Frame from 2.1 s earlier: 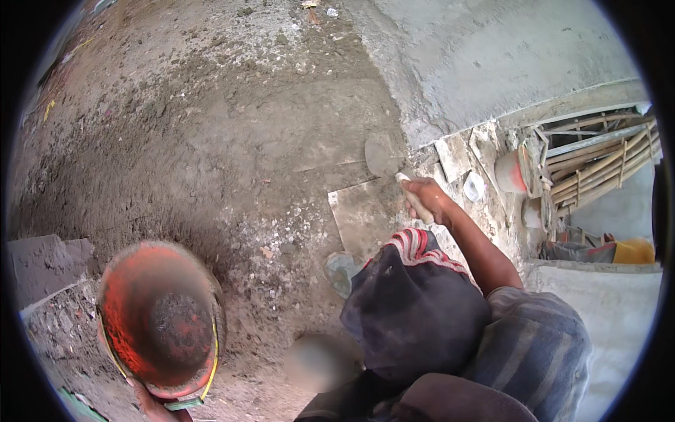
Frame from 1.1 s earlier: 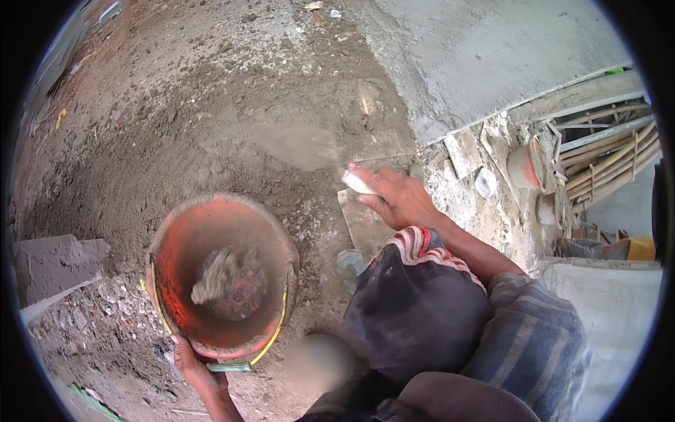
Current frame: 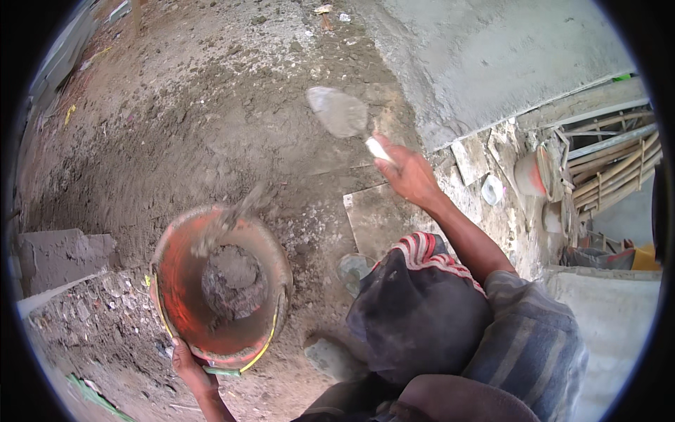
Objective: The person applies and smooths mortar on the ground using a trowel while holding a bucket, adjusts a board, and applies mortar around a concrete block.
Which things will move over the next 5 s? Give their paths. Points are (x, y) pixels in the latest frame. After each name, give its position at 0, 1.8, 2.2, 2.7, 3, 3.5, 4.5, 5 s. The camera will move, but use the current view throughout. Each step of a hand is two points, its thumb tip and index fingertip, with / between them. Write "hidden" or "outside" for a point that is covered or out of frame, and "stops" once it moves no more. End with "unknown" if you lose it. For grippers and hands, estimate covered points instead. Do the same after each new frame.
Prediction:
trowel with white handle: (361, 132) (282, 141) (331, 104) (281, 112) (263, 183) (329, 151) (319, 149) (292, 152)
right hand: (378, 163)/(379, 135) (315, 166)/(303, 142) (341, 120)/(341, 108) (295, 125)/(291, 111) (305, 197)/(284, 169) (341, 166)/(339, 148) (325, 171)/(330, 153) (309, 178)/(310, 152)

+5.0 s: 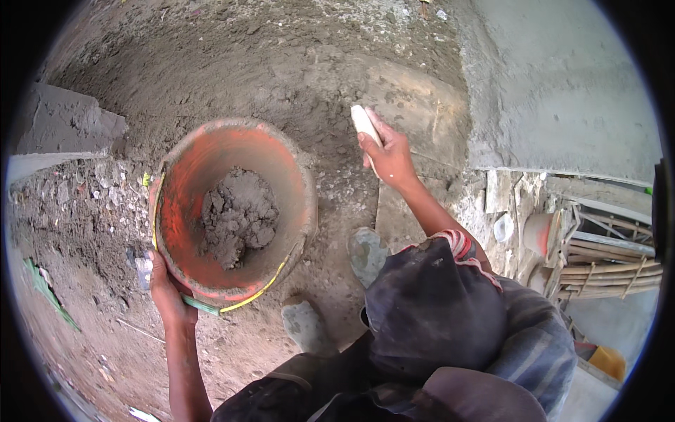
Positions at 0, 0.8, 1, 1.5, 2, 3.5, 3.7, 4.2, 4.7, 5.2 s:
trowel with white handle: (353, 107) (314, 82) (321, 77) (382, 61) (391, 27) (353, 52) (335, 72) (343, 74) (422, 126) (309, 113)
left hand: (150, 251)/(173, 237) (153, 256)/(173, 243) (153, 259)/(172, 245) (156, 259)/(174, 247) (154, 265)/(173, 251) stops
right hand: (361, 137)/(368, 114) (322, 99)/(325, 84) (331, 101)/(334, 82) (399, 92)/(393, 68) (402, 61)/(394, 39) (390, 82)/(378, 59) (376, 77)/(357, 70) (363, 104)/(359, 83) (421, 153)/(430, 139) (316, 137)/(323, 119)

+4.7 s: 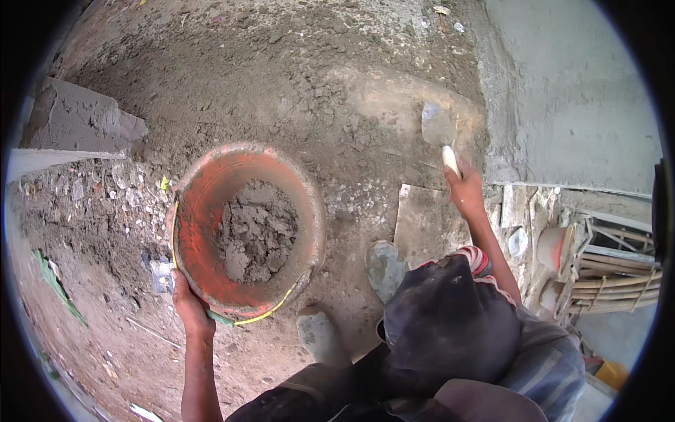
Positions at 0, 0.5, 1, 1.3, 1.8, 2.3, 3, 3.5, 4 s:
trowel with white handle: (444, 142) (335, 126) (346, 120) (382, 145) (297, 110) (367, 94) (281, 79) (333, 57) (322, 150)
right hand: (443, 170)/(451, 155) (340, 150)/(348, 132) (375, 177)/(367, 140) (391, 170)/(394, 152) (314, 135)/(315, 113) (377, 144)/(388, 109) (293, 106)/(298, 75) (357, 84)/(351, 60) (363, 160)/(352, 131)

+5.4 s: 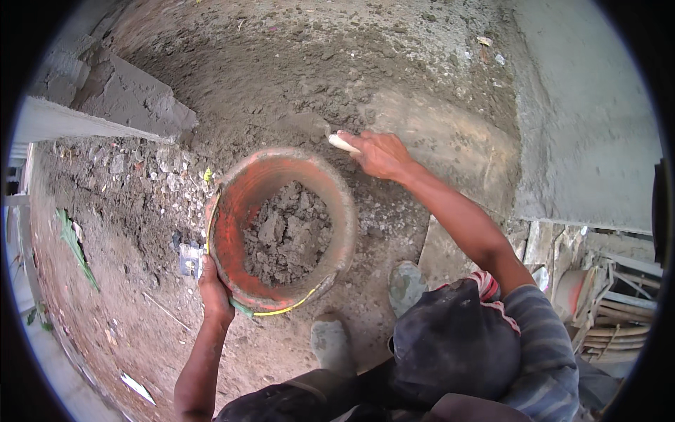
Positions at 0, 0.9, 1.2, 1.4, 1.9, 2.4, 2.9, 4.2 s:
trowel with white handle: (326, 134) (367, 99) (321, 100) (302, 136) (405, 140) (325, 110) (380, 90) (313, 81)
right hand: (356, 157)/(341, 134) (388, 138)/(386, 107) (348, 128)/(342, 97) (341, 152)/(327, 131) (404, 168)/(415, 157) (344, 146)/(344, 121) (422, 103)/(403, 86) (329, 101)/(329, 87)

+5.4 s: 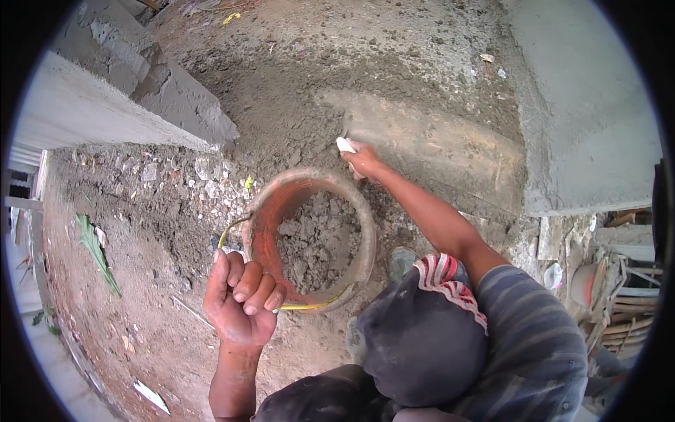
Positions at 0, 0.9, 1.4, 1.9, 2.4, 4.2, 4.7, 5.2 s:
orange bucket with yellow handle: (309, 238) (226, 213) (226, 228) (226, 223) (228, 226) (227, 233) (230, 230) (232, 226)
trowel with white handle: (337, 138) (274, 136) (316, 122) (272, 116) (304, 147) (264, 133) (276, 104) (266, 117)
left hand: (213, 253)/(230, 283) (145, 248)/(155, 266) (193, 269)/(203, 282) (174, 273)/(193, 262) (179, 278)/(194, 264) (175, 285)/(192, 274) (180, 281)/(197, 272) (181, 278)/(195, 268)
right hand: (341, 154)/(346, 141) (311, 166)/(301, 131) (313, 138)/(323, 126) (308, 134)/(302, 102) (304, 168)/(315, 153) (310, 149)/(293, 122) (295, 113)/(291, 100) (291, 130)/(288, 118)

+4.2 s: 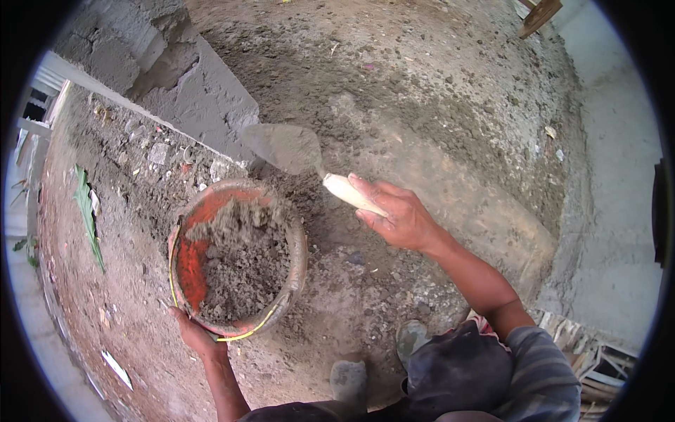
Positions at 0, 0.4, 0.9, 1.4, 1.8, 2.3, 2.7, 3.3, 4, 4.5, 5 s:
orange bucket with yellow handle: (238, 258) (243, 254) (245, 251) (249, 249) (243, 254) (242, 250) (239, 254) (240, 249) stops
trowel with white handle: (316, 169) (332, 121) (321, 141) (371, 90) (313, 111) (310, 134) (292, 209) (310, 160) (342, 161) (320, 184) (386, 140)
right hand: (368, 208)/(358, 169) (352, 141)/(351, 121) (347, 171)/(346, 149) (383, 117)/(387, 96) (329, 131)/(331, 115) (329, 154)/(330, 137) (349, 234)/(339, 198) (311, 182)/(324, 164) (377, 207)/(378, 171) (329, 216)/(337, 190) (397, 188)/(405, 158)

